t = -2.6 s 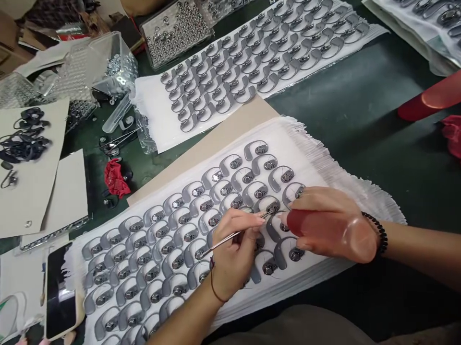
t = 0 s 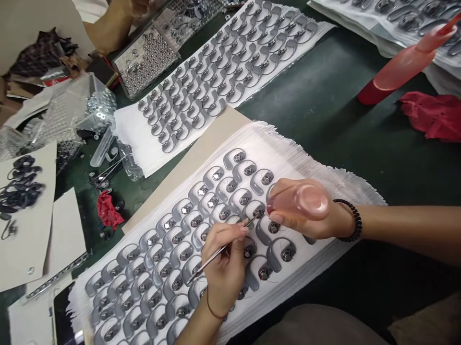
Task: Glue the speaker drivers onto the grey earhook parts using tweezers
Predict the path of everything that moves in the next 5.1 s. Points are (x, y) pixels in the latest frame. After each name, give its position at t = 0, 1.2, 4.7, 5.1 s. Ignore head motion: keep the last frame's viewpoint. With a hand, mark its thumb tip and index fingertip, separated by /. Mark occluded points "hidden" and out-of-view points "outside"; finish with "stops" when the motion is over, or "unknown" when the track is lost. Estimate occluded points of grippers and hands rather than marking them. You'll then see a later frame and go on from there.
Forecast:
red translucent glue bottle: (297, 201) (300, 196) (282, 139) (271, 166)
black metal tweezers: (220, 251) (220, 252) hidden (249, 287)
left hand: (239, 236)/(245, 235) (239, 238)/(245, 235) (238, 279)/(246, 274) (252, 256)/(260, 257)
right hand: (270, 218)/(280, 220) (273, 208)/(282, 216) (257, 156)/(265, 174) (248, 190)/(254, 186)

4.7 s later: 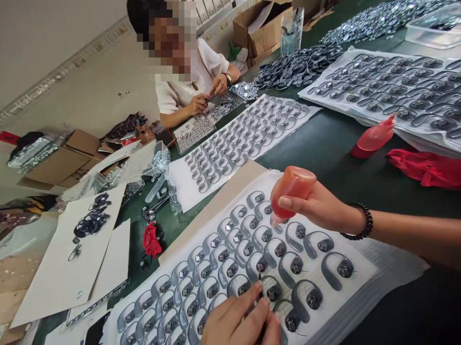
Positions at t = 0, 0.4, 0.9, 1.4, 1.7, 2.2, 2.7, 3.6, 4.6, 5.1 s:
red translucent glue bottle: (291, 192) (288, 207) (286, 214) (282, 224) (284, 222) (287, 224) (288, 226) (292, 228) (293, 228) (291, 243)
black metal tweezers: hidden (280, 321) (283, 308) (288, 306) (286, 303) (284, 302) (282, 300) (264, 291) (239, 246) (242, 237)
left hand: (268, 309)/(276, 303) (280, 289)/(287, 291) (279, 271)/(285, 272) (281, 270)/(285, 270) (281, 270)/(286, 268) (278, 269)/(284, 268) (278, 267)/(283, 267) (267, 265)/(275, 262) (255, 242)/(260, 243) (258, 236)/(259, 237)
right hand: (277, 202)/(283, 212) (272, 223)/(277, 222) (270, 231)/(276, 233) (269, 242)/(270, 233) (270, 236)/(273, 235) (271, 237)/(272, 233) (271, 240)/(273, 234) (273, 239)/(276, 234) (274, 242)/(277, 236) (275, 257)/(273, 240)

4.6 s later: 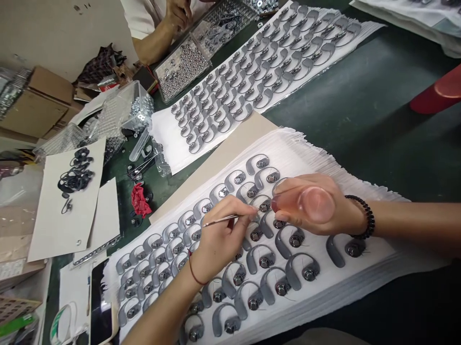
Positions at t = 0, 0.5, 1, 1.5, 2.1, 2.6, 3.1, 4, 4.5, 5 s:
red translucent glue bottle: (304, 204) (298, 221) (300, 217) (303, 213) (306, 205) (355, 94) (279, 147) (272, 178) (274, 179) (275, 181)
black metal tweezers: (229, 218) (234, 208) (238, 202) (229, 203) (228, 204) (205, 214) (258, 256) (271, 252) stops
left hand: (250, 214)/(255, 216) (253, 209)/(256, 210) (255, 208)/(256, 208) (253, 206)/(253, 206) (253, 207)/(254, 206) (233, 212)/(237, 211) (260, 228)/(265, 228) (266, 227)/(269, 226) stops
right hand: (275, 218)/(280, 211) (274, 235)/(273, 214) unknown

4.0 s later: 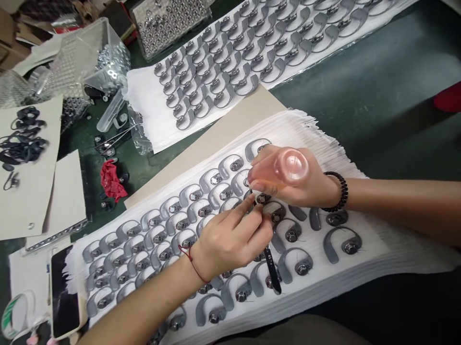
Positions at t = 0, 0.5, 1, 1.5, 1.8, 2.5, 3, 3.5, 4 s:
red translucent glue bottle: (279, 168) (281, 169) (283, 171) (284, 172) (290, 166) (290, 172) (291, 174) (295, 176) (286, 180)
black metal tweezers: (267, 249) (267, 250) (266, 249) (265, 249) (237, 244) (217, 217) (205, 190) (205, 177) (206, 174)
left hand: (263, 222)/(267, 220) (262, 219)/(267, 219) (262, 219)/(266, 220) (262, 219)/(266, 219) (246, 214)/(257, 213) (234, 201)/(249, 203) (237, 188)/(241, 187) (239, 182)/(240, 180) (241, 179)/(240, 178)
right hand: (249, 188)/(255, 184) (250, 187)/(255, 184) (251, 186)/(259, 186) (252, 187)/(259, 182) (255, 183)/(264, 181) (256, 187)/(261, 182) (257, 191)/(259, 181) (258, 197)/(261, 188) (252, 200)/(255, 186)

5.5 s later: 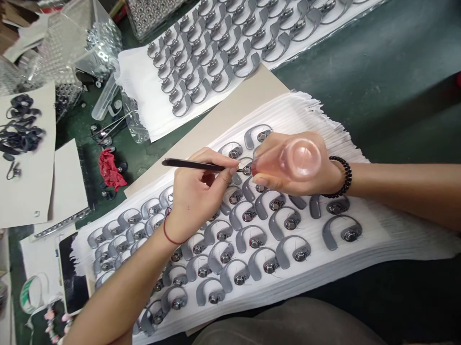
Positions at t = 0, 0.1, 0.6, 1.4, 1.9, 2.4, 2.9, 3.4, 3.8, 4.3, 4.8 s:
red translucent glue bottle: (290, 160) (288, 161) hidden (258, 40) (253, 115) (248, 136) (251, 133) (251, 134) (251, 135) (252, 132) (260, 125)
black metal tweezers: (202, 166) (201, 166) (198, 166) (245, 221) (248, 210) (249, 211) (249, 209) (247, 209) (241, 205) (229, 196) (188, 144)
left hand: (237, 168)/(237, 168) (237, 168)/(237, 168) (230, 169)/(229, 166) (244, 196)/(245, 199) (244, 191)/(246, 191) (245, 189)/(248, 190) (244, 188)/(247, 190) (243, 186)/(246, 188) (238, 184)/(245, 186) (230, 181)/(240, 182) (217, 148)/(216, 151)
right hand: (249, 185)/(270, 181) (249, 186)/(267, 182) (293, 88)/(284, 118) (224, 38)/(248, 80) (226, 136)/(234, 140) (223, 154)/(231, 149) (225, 151)/(232, 146) (226, 151)/(236, 145) (234, 150)/(236, 144) (235, 148)/(238, 144) (230, 149)/(240, 144)

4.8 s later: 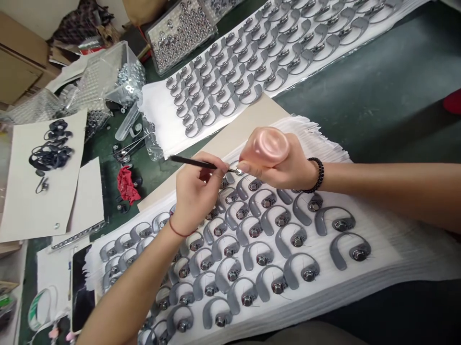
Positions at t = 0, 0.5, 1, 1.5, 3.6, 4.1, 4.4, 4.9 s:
red translucent glue bottle: (265, 149) (258, 157) (258, 158) (259, 154) outside hidden hidden (432, 63)
black metal tweezers: (202, 164) (201, 162) (201, 162) (200, 161) hidden hidden hidden outside
right hand: (239, 169)/(247, 163) (235, 178)/(246, 170) (237, 176)/(244, 168) (237, 174)/(241, 162) outside unknown

